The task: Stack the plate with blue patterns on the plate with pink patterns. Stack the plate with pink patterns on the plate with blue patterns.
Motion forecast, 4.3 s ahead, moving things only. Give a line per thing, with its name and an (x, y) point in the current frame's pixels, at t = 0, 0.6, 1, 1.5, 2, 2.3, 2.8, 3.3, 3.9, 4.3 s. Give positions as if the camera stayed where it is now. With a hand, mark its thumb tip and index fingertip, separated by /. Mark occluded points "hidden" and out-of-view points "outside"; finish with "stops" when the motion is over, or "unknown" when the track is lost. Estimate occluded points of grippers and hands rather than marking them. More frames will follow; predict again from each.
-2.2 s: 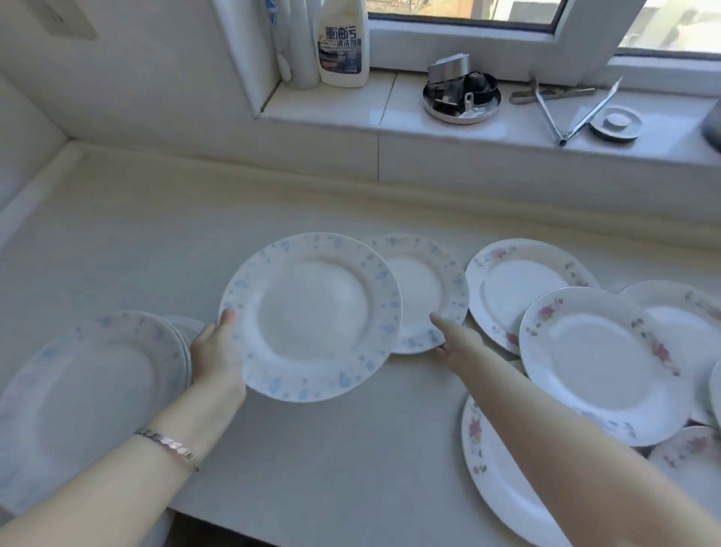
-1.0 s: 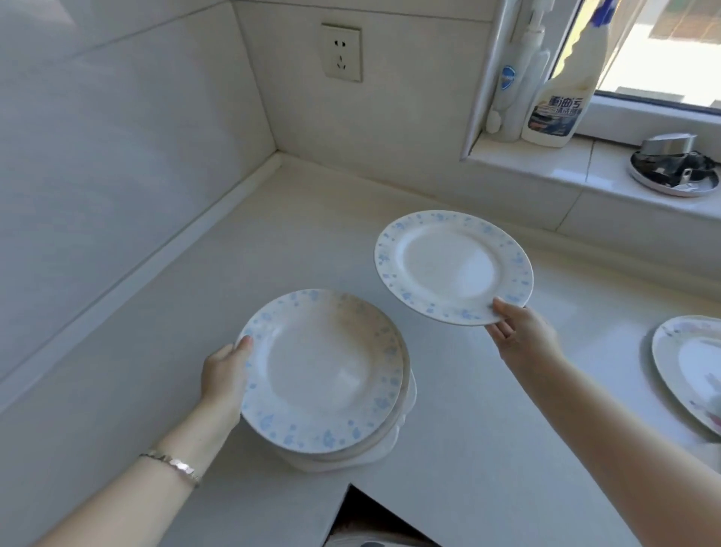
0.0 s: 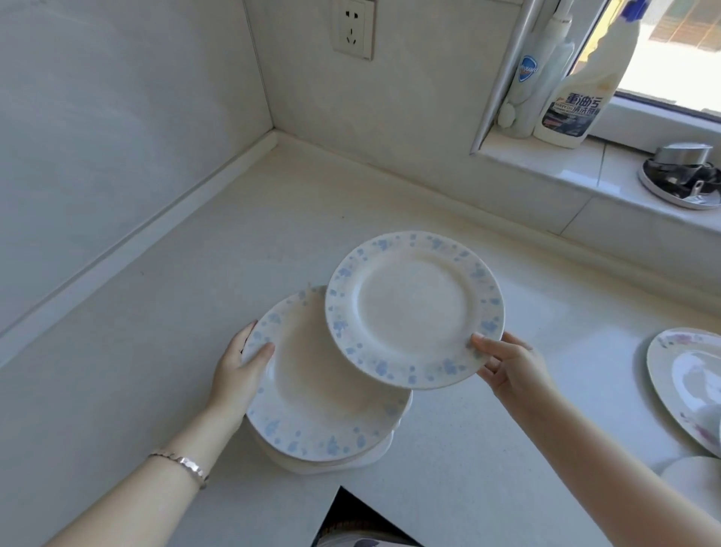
white plate with blue patterns: (415, 309) (345, 365) (328, 370) stops
white plate with pink flowers: (693, 386) (693, 386) (693, 386) (693, 386) (693, 386) (693, 386) (693, 386) (693, 373) (498, 299) (349, 333)
white plate with pink flowers: outside outside outside outside outside outside outside outside (719, 344) (520, 288)
left hand: (272, 343)/(260, 322) (251, 343)/(256, 324) (246, 342)/(254, 321) (259, 334)/(259, 312) (539, 382)/(538, 388) (634, 435)/(634, 450) (675, 424)/(683, 431) (666, 382)/(687, 386) (435, 299)/(452, 301) (273, 315)/(280, 324)
right hand: (468, 342)/(467, 326) (413, 364)/(416, 365) (383, 334)/(409, 315) (400, 334)/(389, 333) (632, 457)/(621, 458) outside outside outside outside (543, 347)/(548, 339)

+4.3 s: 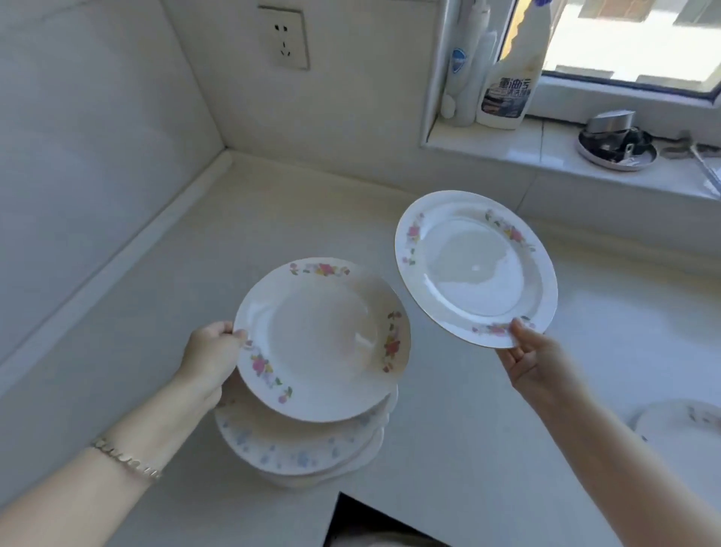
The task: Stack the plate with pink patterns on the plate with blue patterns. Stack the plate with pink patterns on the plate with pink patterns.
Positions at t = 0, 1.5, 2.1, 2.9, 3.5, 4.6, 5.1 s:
white plate with pink flowers: (322, 338) (283, 390) hidden hidden hidden hidden hidden
white plate with pink flowers: (475, 268) (345, 360) (302, 380) (310, 386) stops
white plate with pink flowers: (685, 451) (685, 451) (685, 451) (685, 451) (685, 451) (681, 430) (469, 353)
white plate with pink flowers: outside outside outside outside outside outside (637, 303)
left hand: (242, 334)/(249, 341) (226, 360)/(221, 333) (222, 358)/(224, 337) (270, 312)/(269, 301) (603, 423)/(597, 426) (631, 386)/(633, 401) (403, 328)/(412, 347)
right hand: (504, 320)/(507, 312) (406, 373)/(398, 366) (367, 378)/(396, 403) (390, 336)/(378, 349) outside outside (665, 367)/(670, 360)

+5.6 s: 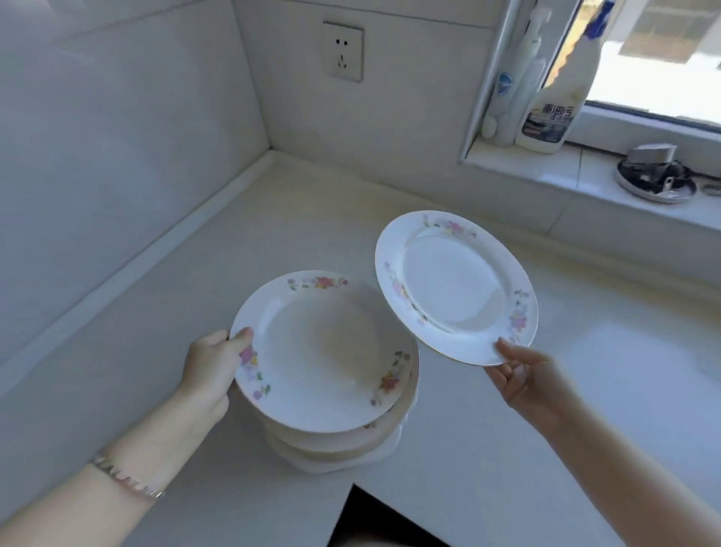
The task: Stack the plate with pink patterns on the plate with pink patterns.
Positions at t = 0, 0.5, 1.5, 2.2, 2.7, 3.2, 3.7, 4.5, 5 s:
white plate with pink flowers: (322, 350) (328, 372) hidden hidden hidden hidden hidden hidden hidden
white plate with pink flowers: (456, 288) (418, 297) (332, 362) (338, 368) stops
white plate with pink flowers: outside outside outside outside outside outside outside outside (563, 324)
white plate with pink flowers: outside outside outside outside outside outside outside outside (705, 355)
left hand: (252, 330)/(251, 342) (256, 341)/(236, 371) (244, 327)/(271, 319) (271, 314)/(252, 290) (587, 399)/(587, 413) outside outside (697, 428)/(720, 425) (469, 346)/(486, 340)
right hand: (486, 344)/(490, 324) (463, 345)/(456, 325) (393, 371)/(425, 391) (409, 324)/(393, 326) (656, 451)/(644, 447) outside outside outside outside

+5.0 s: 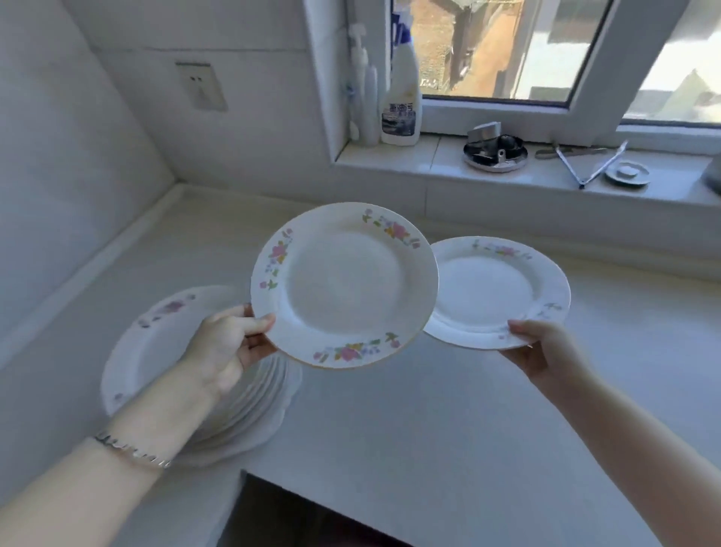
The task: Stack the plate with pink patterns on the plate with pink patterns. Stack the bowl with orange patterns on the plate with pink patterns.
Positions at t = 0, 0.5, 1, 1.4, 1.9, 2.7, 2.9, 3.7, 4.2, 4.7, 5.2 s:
white plate with pink flowers: (345, 285) (172, 341) (178, 351) (186, 353) (186, 360) hidden hidden hidden hidden hidden hidden
white plate with pink flowers: (491, 292) (352, 291) (328, 276) (311, 273) (251, 281) (154, 350) (151, 349) (150, 364) stops
left hand: (274, 319)/(281, 310) (103, 378)/(107, 367) (108, 384)/(102, 388) (119, 349)/(104, 362) (123, 355)/(118, 329) (102, 342)/(116, 328) (102, 341)/(117, 329) (240, 286)/(247, 292) (581, 369)/(591, 379) outside outside
right hand: (503, 327)/(509, 316) (367, 319)/(367, 304) (348, 304)/(346, 288) (336, 300)/(333, 285) (297, 305)/(289, 288) (239, 340)/(256, 332) (237, 324)/(260, 313) (323, 317)/(318, 325) outside/(702, 416) outside outside

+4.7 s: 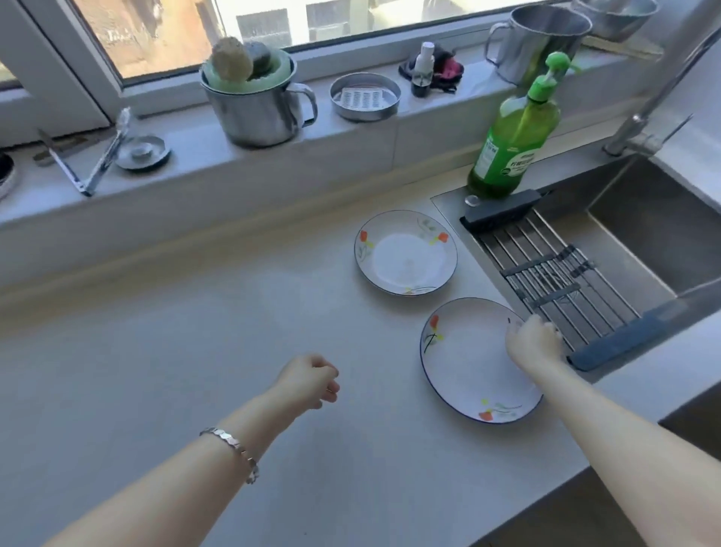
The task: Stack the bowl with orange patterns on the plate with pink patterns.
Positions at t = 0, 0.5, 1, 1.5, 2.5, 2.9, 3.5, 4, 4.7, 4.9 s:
blue-rimmed bowl with orange flowers: (406, 252) (404, 253) (344, 232) (1, 356) outside outside outside outside stops
blue-rimmed bowl with orange flowers: (481, 360) (482, 352) (438, 352) (158, 428) outside outside hidden outside outside outside
left hand: (329, 372)/(337, 377) (384, 276)/(381, 289) (322, 264)/(320, 258) outside unknown
right hand: (518, 327)/(531, 329) (520, 325)/(534, 346) (477, 313)/(497, 331) (253, 343)/(258, 369) outside outside outside outside outside outside

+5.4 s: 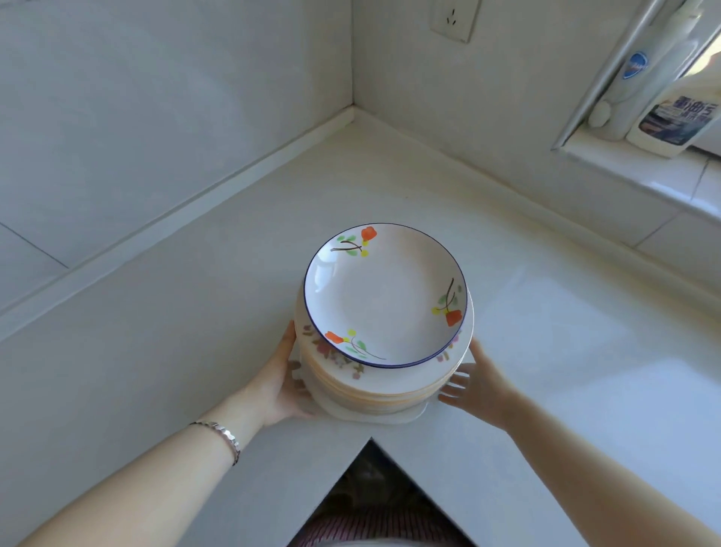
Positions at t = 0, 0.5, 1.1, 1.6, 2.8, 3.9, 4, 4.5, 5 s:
white plate with pink flowers: (384, 333) (385, 332) (378, 224) (371, 167) (368, 131) (358, 110) stops
blue-rimmed bowl with orange flowers: (385, 300) (389, 301) (377, 194) (369, 142) (364, 107) (354, 86) stops
blue-rimmed bowl with orange flowers: (385, 294) (389, 297) (377, 190) (369, 136) (364, 101) (355, 80) stops
white scalloped dish with stacked plates: (372, 404) (375, 407) (368, 290) (366, 233) (362, 195) (356, 174) (357, 172) (357, 171) (355, 158)
left hand: (295, 319)/(325, 361) (297, 318)/(333, 360) (303, 225)/(331, 254) (327, 211)/(341, 224) (344, 210)/(343, 202) (346, 192)/(345, 185) (346, 192)/(345, 183) (339, 190)/(343, 184) (317, 54)/(315, 70)
right hand: (454, 331)/(435, 367) (448, 350)/(436, 348) (438, 226)/(428, 251) (434, 198)/(428, 200) (404, 192)/(402, 192) (399, 170)/(402, 173) (391, 176)/(393, 180) (379, 193)/(378, 196) (392, 57)/(392, 67)

